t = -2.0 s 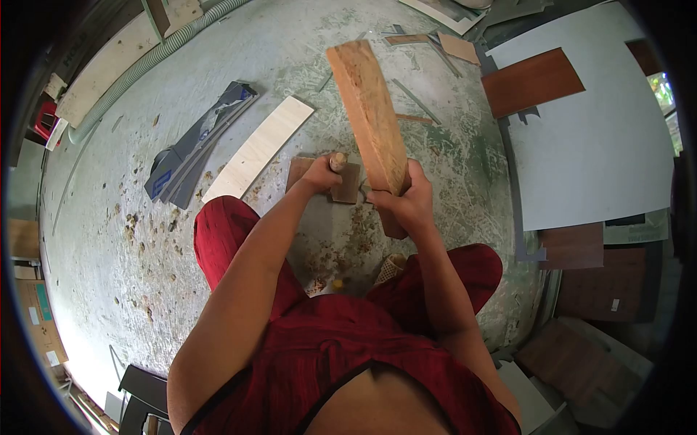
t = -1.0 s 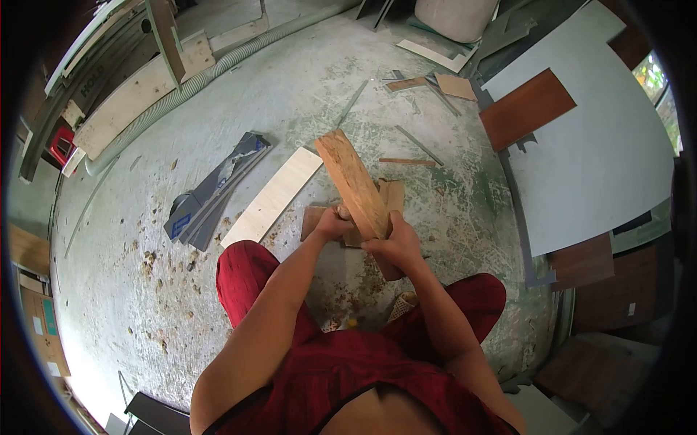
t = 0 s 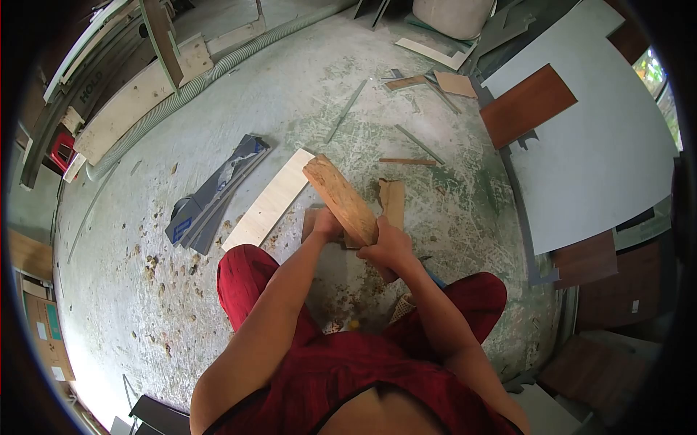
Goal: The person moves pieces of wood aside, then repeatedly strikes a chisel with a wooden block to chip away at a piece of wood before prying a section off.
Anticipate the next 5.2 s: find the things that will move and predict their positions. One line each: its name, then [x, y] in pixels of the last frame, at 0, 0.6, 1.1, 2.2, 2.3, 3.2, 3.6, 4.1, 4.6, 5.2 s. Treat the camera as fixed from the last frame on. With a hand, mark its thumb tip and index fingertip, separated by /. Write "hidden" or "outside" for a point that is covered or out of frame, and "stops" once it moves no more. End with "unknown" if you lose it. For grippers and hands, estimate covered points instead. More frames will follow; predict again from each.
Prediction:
long wooden block: [348, 212] [349, 212] [349, 211] [351, 197] [353, 211] [376, 192] [355, 189] [351, 215] [364, 197] [350, 182]
left hand: [348, 212]/[347, 206] [348, 214]/[349, 204] [348, 213]/[350, 202] [352, 217]/[348, 208] [352, 217]/[349, 209] [352, 224]/[347, 217] [351, 221]/[347, 210] [351, 220]/[347, 210] [338, 220]/[333, 215] [337, 219]/[332, 211]
right hand: [361, 255]/[380, 226] [362, 255]/[379, 226] [361, 255]/[379, 227] [362, 254]/[383, 227] [364, 256]/[384, 230] [374, 236]/[393, 216] [362, 251]/[386, 224] [362, 258]/[381, 232] [368, 245]/[391, 222] [352, 249]/[373, 222]

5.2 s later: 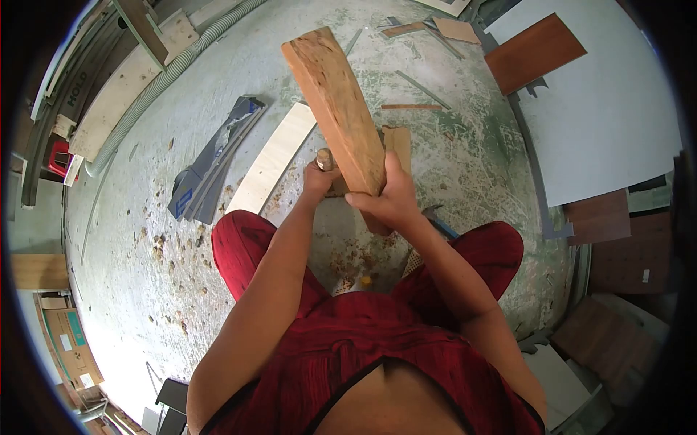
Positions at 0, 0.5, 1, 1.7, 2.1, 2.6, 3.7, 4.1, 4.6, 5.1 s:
long wooden block: [346, 125] [339, 171] [327, 136] [342, 172] [351, 151] [321, 146] [325, 182] [343, 148] [314, 151] [357, 129]
wooden-handled chisel: [325, 162] [322, 164] [320, 167] [312, 166] [308, 165] [300, 166] [294, 168] stops
left hand: [340, 170]/[334, 162] [331, 167]/[330, 161] [340, 170]/[338, 161] [340, 169]/[338, 164] [324, 171]/[315, 169] [321, 170]/[312, 166] [324, 176]/[312, 167] [309, 171]/[302, 173] [314, 170]/[302, 165] [309, 171]/[299, 176]
right hand: [353, 198]/[376, 167] [358, 214]/[373, 185] [350, 207]/[370, 173] [360, 212]/[377, 185] [360, 201]/[381, 173] [346, 206]/[364, 172] [349, 220]/[361, 189] [356, 201]/[376, 171] [340, 216]/[358, 176] [361, 187]/[380, 156]

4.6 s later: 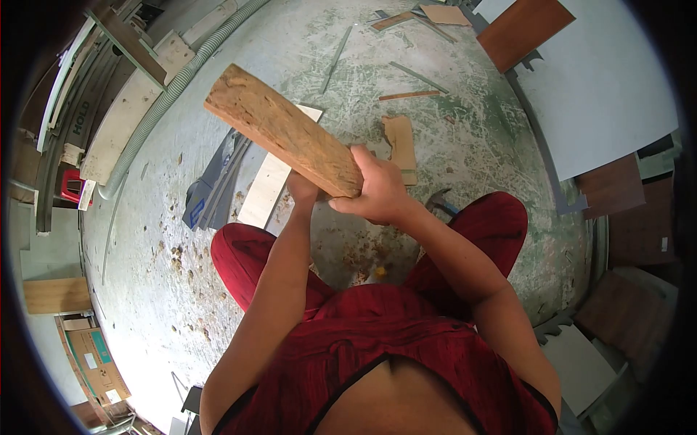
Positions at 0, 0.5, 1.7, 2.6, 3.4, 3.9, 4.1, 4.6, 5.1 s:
long wooden block: [305, 144] [345, 118] [308, 143] [349, 132] [300, 133] [340, 118] [361, 113] [361, 117] [329, 154]
wooden-handled chisel: [295, 168] [295, 169] hidden [318, 167] [313, 165] [310, 164] [305, 162] [311, 159] [314, 160]
left hand: [316, 166]/[305, 162] [312, 167]/[303, 174] [317, 166]/[306, 162] [330, 172]/[319, 162] [325, 161]/[320, 155] [324, 166]/[318, 166] [319, 163]/[309, 160] [324, 161]/[318, 157] [333, 158]/[326, 154]
right hand: [336, 202]/[350, 162] [354, 172]/[372, 142] [335, 206]/[350, 166] [353, 180]/[375, 153] [333, 200]/[354, 160] [352, 174]/[365, 144] [365, 163]/[381, 140] [362, 162]/[379, 142] [353, 199]/[366, 165]

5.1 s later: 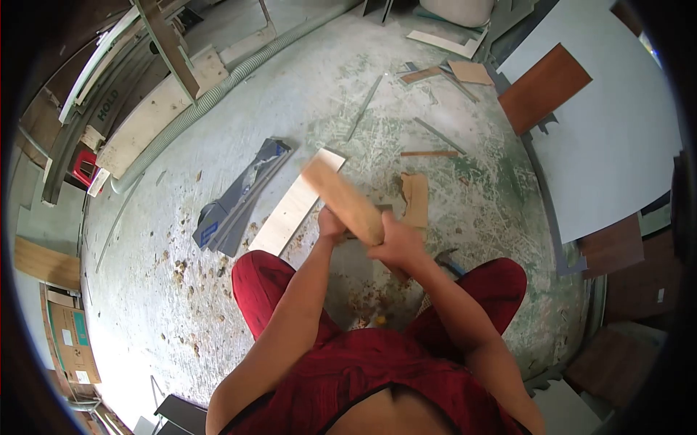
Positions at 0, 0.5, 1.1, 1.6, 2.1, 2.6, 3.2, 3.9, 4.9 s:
long wooden block: [354, 211] [363, 216] [435, 177] [400, 175] [352, 207] [363, 199] [402, 224] [420, 235] [420, 235]
wooden-handled chisel: [334, 209] [336, 211] [333, 204] [342, 207] [342, 209] [343, 210] [315, 172] [338, 210] [358, 210]
left hand: [353, 210]/[347, 204] [350, 207]/[350, 202] [351, 212]/[343, 208] [357, 216]/[351, 211] [356, 210]/[351, 204] [359, 214]/[355, 207] [338, 184]/[330, 172] [354, 217]/[338, 208] unknown
right hand: [369, 254]/[385, 224] [371, 253]/[389, 227] [421, 199]/[428, 190] [389, 218]/[407, 194] [366, 255]/[384, 223] [367, 246]/[387, 222] [392, 248]/[412, 235] [347, 236]/[354, 214] [347, 222]/[358, 211]

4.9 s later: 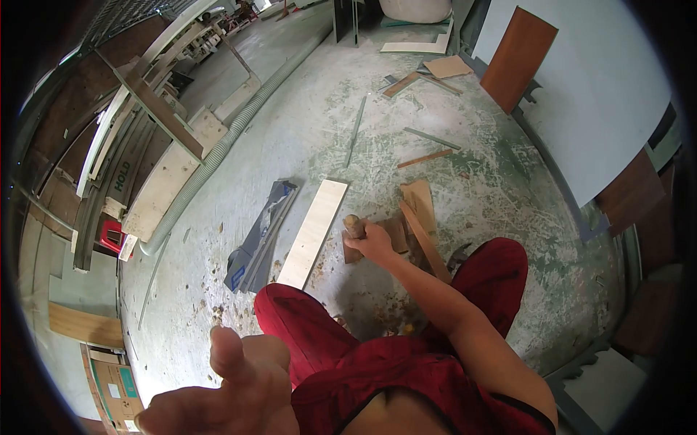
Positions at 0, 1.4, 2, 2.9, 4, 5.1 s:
long wooden block: [425, 241] [425, 241] [425, 241] [420, 240] [351, 208] [351, 235]
right hand: [346, 241]/[356, 229] [351, 241]/[358, 228] [368, 234]/[375, 220] [427, 271]/[439, 254] [382, 254]/[388, 223] [381, 275]/[389, 246]

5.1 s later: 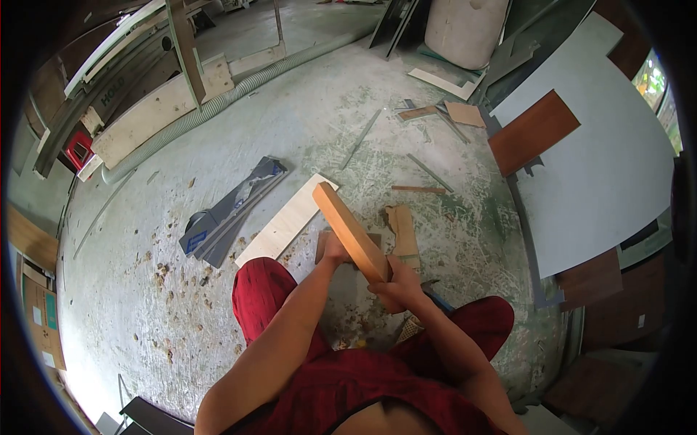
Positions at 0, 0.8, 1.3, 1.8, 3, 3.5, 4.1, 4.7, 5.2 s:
long wooden block: [358, 241] [363, 233] [383, 223] [373, 237] [395, 220] [399, 216] [379, 239] [412, 222] [410, 217]
left hand: [358, 238]/[357, 233] [359, 242]/[358, 232] [355, 239]/[347, 239] [364, 242]/[359, 234] [351, 238]/[342, 239] [363, 241]/[357, 238] [358, 241]/[355, 237] [358, 238]/[347, 228] [361, 246]/[358, 235]
right hand: [371, 288]/[383, 262] [373, 277]/[389, 259] [381, 268]/[390, 250] [376, 277]/[394, 259] [390, 259]/[396, 245] [393, 260]/[403, 245] [378, 273]/[393, 260] [401, 257]/[410, 242] [399, 256]/[409, 243]

